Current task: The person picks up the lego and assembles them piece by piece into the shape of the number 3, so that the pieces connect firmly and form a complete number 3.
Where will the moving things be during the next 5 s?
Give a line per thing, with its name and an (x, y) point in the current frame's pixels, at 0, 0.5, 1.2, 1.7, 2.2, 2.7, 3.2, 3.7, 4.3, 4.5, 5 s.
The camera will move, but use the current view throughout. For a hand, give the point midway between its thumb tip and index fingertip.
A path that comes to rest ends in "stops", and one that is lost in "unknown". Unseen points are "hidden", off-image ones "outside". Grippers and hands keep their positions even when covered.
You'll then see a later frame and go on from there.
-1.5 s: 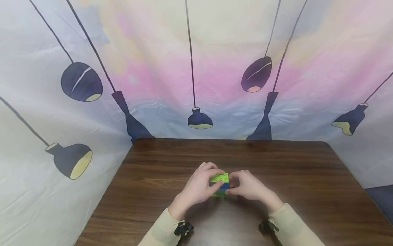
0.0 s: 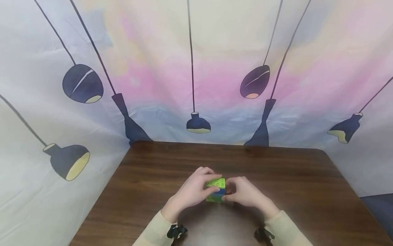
left hand: (216, 185) (210, 184) (204, 180) (203, 177) (204, 174) (206, 175) (206, 176) (206, 177) (205, 180) stops
right hand: (217, 195) (217, 196) (217, 190) (216, 188) (217, 184) (220, 183) (220, 184) stops

